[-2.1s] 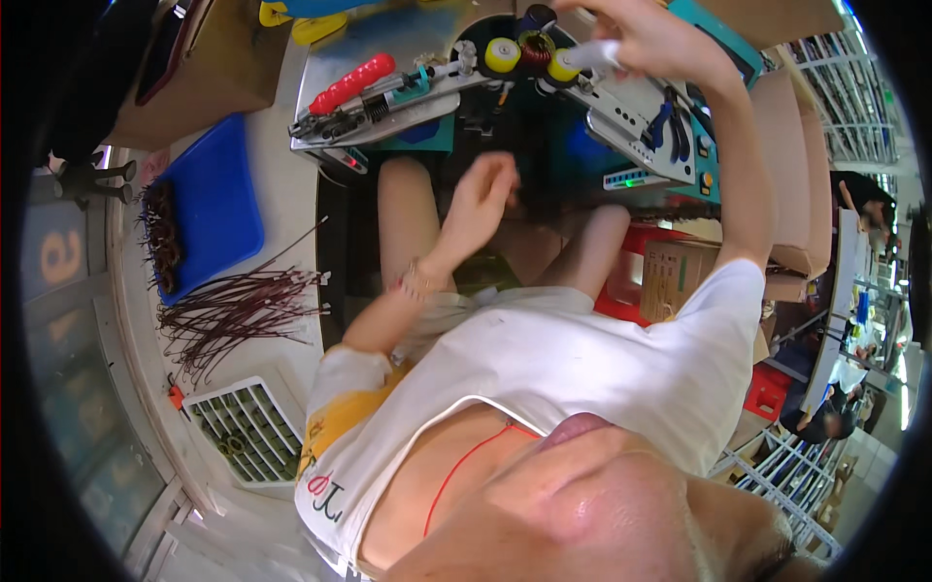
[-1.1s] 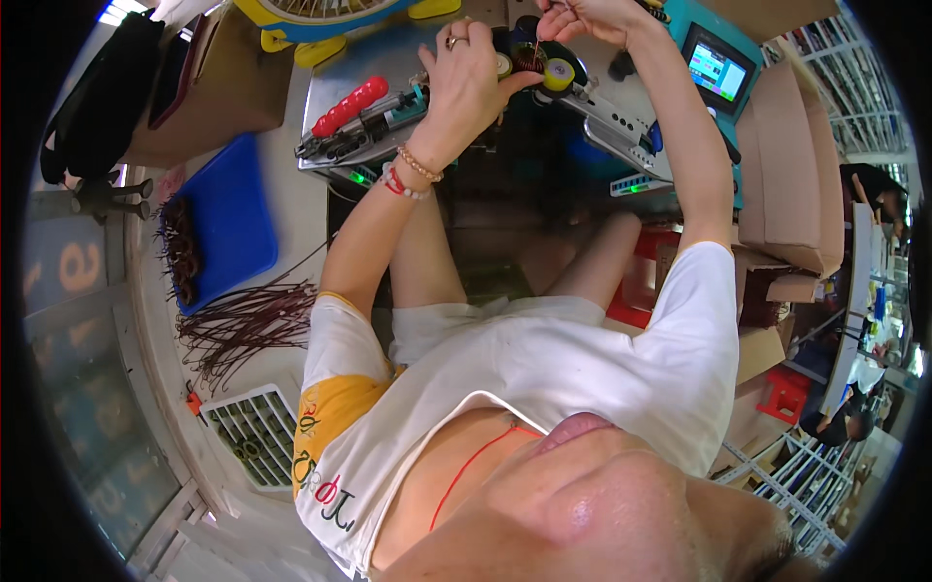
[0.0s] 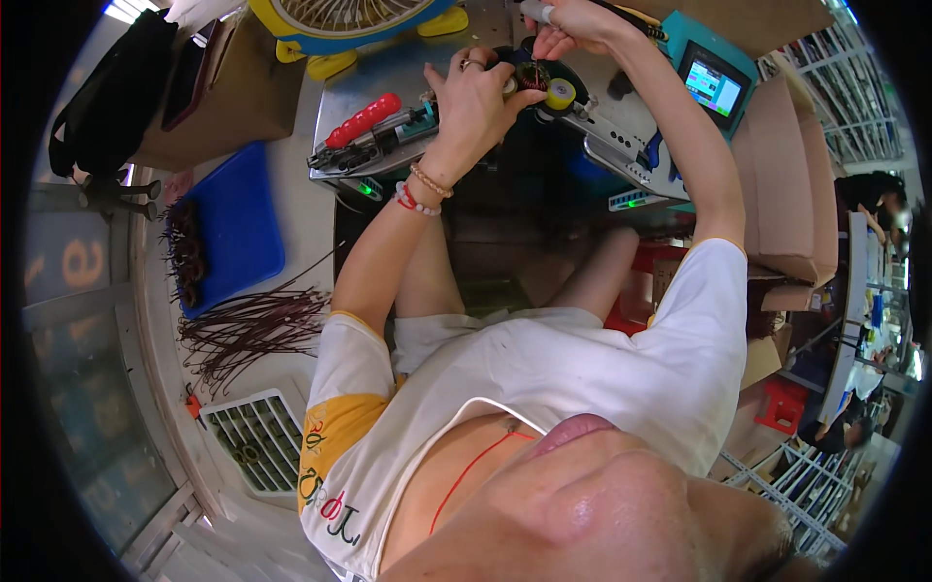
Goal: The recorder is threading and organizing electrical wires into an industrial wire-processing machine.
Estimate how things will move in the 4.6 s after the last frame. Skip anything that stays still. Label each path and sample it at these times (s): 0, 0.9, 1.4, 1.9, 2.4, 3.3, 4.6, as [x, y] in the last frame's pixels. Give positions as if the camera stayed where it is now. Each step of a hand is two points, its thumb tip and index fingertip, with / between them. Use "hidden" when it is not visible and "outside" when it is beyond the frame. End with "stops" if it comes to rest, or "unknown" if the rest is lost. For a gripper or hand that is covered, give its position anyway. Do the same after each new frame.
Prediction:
red toggle clamp handle: [363, 121] [363, 121] [363, 121] [315, 139] [270, 160] [359, 124] [359, 124]
dark red copper wire: [536, 68] [515, 124] [501, 163] [517, 123] [517, 123] hidden hidden
left hand: [535, 98]/[507, 78] [514, 155]/[499, 131] [530, 95]/[533, 114] [425, 70]/[393, 81] [213, 121]/[250, 155] [521, 97]/[482, 61] [509, 52]/[523, 58]
right hand: [523, 6]/[522, 26] [629, 261]/[613, 239] [611, 264]/[596, 252] [556, 105]/[538, 76] [554, 101]/[530, 74] [544, 49]/[546, 38] [616, 190]/[597, 171]

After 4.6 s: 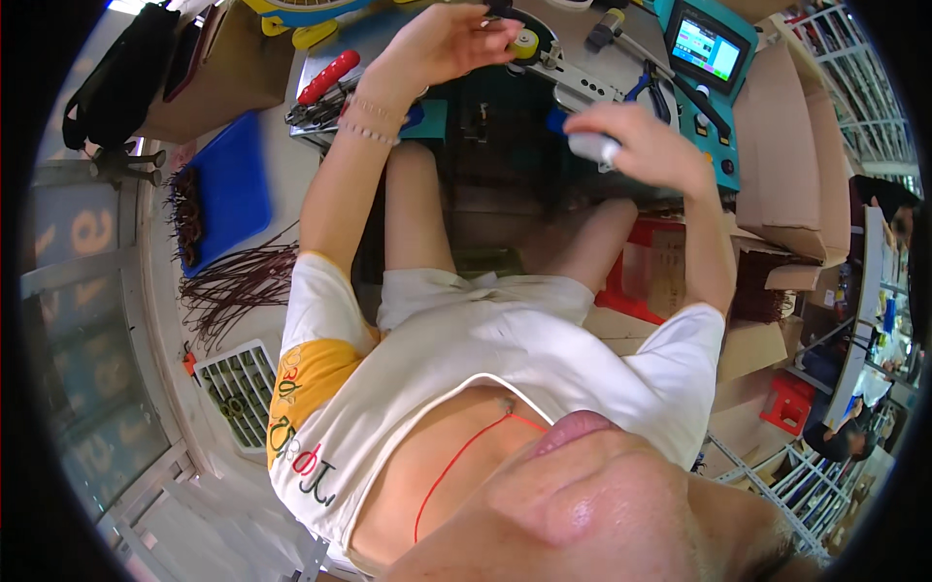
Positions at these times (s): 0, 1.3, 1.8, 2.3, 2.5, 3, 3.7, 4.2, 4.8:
green ring core with copper windings: hidden hidden [485, 37] [492, 35] [490, 34] [496, 8] [442, 165] [475, 177] [471, 173]
red toggle clamp handle: [329, 77] [329, 77] [329, 77] [329, 77] [310, 81] [260, 94] [313, 97] stops
left hand: [476, 11]/[493, 16] [494, 48]/[487, 32] [494, 47]/[486, 33] [443, 24]/[432, 18] [388, 29]/[363, 54] [251, 54]/[282, 75] [431, 132]/[460, 117] [470, 147]/[482, 134] [435, 127]/[487, 125]
right hand: [591, 142]/[571, 123] [466, 101]/[480, 62] [458, 87]/[473, 46] [501, 111]/[491, 85] [517, 60]/[502, 26] [518, 32]/[515, 2] [483, 155]/[475, 115] [510, 178]/[489, 143] [501, 191]/[486, 144]

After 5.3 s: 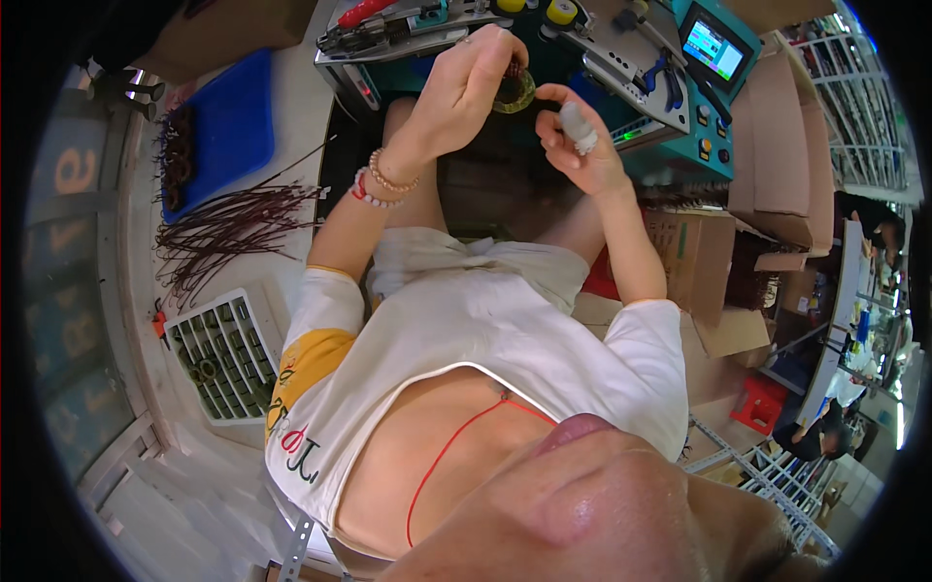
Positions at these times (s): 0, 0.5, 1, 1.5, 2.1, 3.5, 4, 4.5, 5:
green ring core with copper windings: [513, 89] [514, 81] outside outside hidden outside stops
red toggle clamp handle: [367, 9] [367, 9] [367, 9] [284, 7] hidden [376, 4] stops
left hand: [506, 44]/[517, 65] [519, 26]/[539, 33] outside outside/[278, 10] outside [402, 96]/[409, 84] [384, 101]/[391, 90] [507, 96]/[516, 86] [603, 124]/[625, 108]
right hand: [572, 106]/[534, 94] [565, 112]/[538, 81] [586, 5]/outside [555, 14]/outside [589, 141]/[580, 125] [756, 302]/[757, 295] [793, 318]/[794, 311] unknown

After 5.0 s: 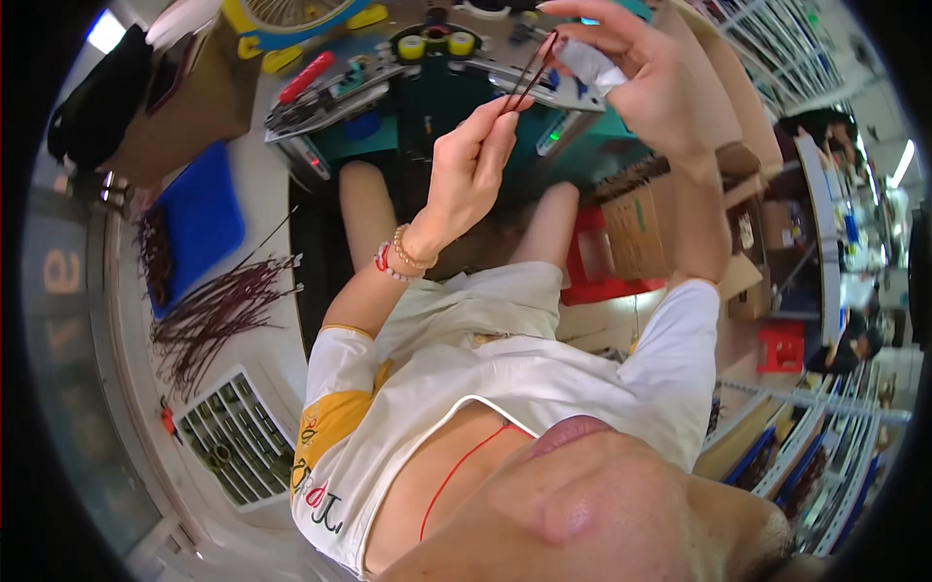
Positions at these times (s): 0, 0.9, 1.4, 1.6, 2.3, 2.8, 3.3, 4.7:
long dark red copper wire: [533, 71] [482, 74] [457, 27] [448, 12] [447, 54] [459, 108] hidden [442, 50]
left hand: [512, 118]/[527, 99] [468, 102]/[479, 103] outside [431, 84]/[428, 74] [445, 91]/[446, 86] [465, 124]/[480, 128] [424, 66]/[414, 40] [445, 61]/[417, 44]
right hand: [591, 65]/[560, 13] [520, 62]/[504, 28] outside outside [449, 60]/[438, 41] [462, 54]/[448, 37] [471, 64]/[457, 63] [491, 73]/[460, 35]

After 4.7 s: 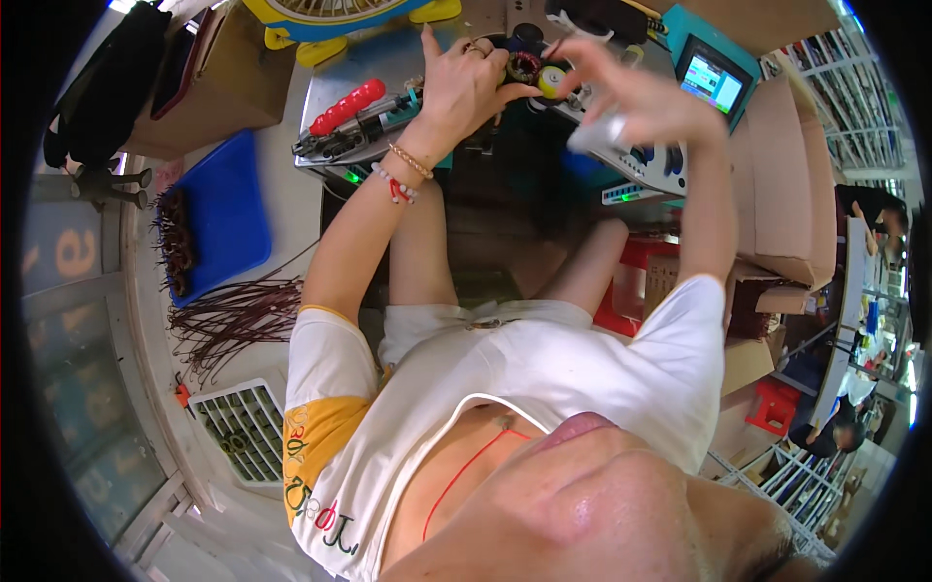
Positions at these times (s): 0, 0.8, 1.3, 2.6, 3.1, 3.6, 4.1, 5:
red toggle clamp handle: [347, 108] [347, 108] [347, 108] [347, 108] [347, 108] [347, 108] [347, 108] [255, 143]
long dark red copper wire: [529, 67] [540, 153] [543, 163] [533, 179] [536, 125] [536, 156] [523, 174] [555, 143]
left hand: [530, 90]/[500, 59] [532, 87]/[496, 67] [511, 153]/[504, 128] [521, 134]/[511, 96] [529, 128]/[544, 123] [510, 141]/[504, 119] [540, 120]/[545, 143] [219, 77]/[246, 126]
right hand: [585, 141]/[558, 72] [535, 4]/outside [599, 123]/[556, 79] [539, 155]/[516, 147] [535, 27]/[520, 9] [580, 51]/outside [616, 105]/[586, 84] [557, 84]/[535, 59]

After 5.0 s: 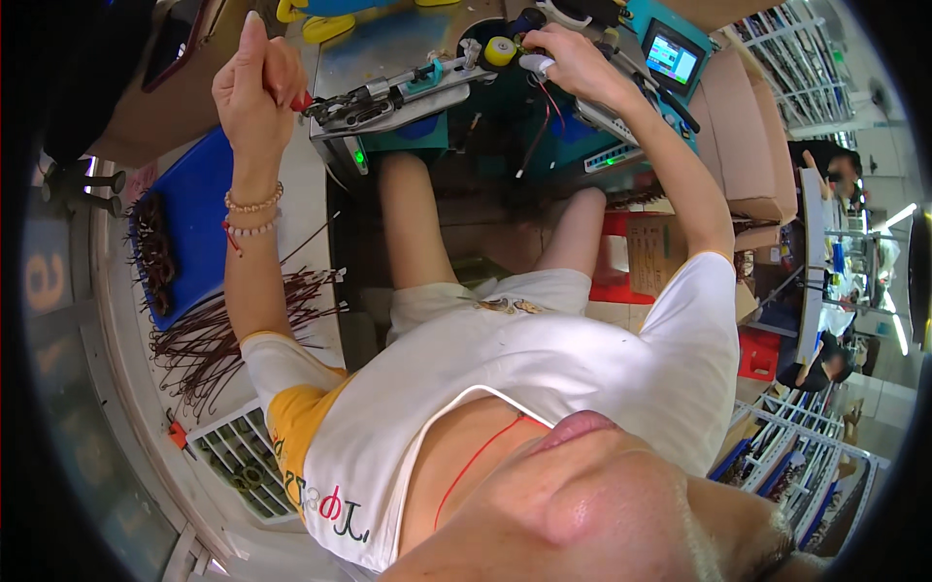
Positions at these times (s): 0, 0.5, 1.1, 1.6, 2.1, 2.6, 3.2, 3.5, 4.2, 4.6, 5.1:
red toggle clamp handle: [288, 99] [335, 83] [384, 70] stops
long dark red copper wire: [549, 113] [532, 118] [525, 109] [554, 130] [547, 115] [541, 100] [533, 129] [533, 120] [533, 97] [522, 110] [517, 105]
left hand: [244, 31]/[266, 90] [429, 19]/[399, 44] [532, 144]/[526, 130] [504, 136]/[489, 101] [512, 132]/[510, 96] [531, 125]/[538, 109] [515, 113]/[506, 78] [514, 130]/[511, 96] [526, 126]/[528, 113] [496, 126]/[497, 88] [527, 112]/[513, 86]
right hand: [544, 63]/[522, 41] [577, 52]/[554, 29] [545, 19]/outside [592, 61]/[563, 9] [542, 30]/[536, 9] [538, 17]/outside [548, 120]/[527, 103] [534, 49]/[536, 36] [521, 29]/[510, 21] [581, 108]/[565, 94] [528, 126]/[506, 109]

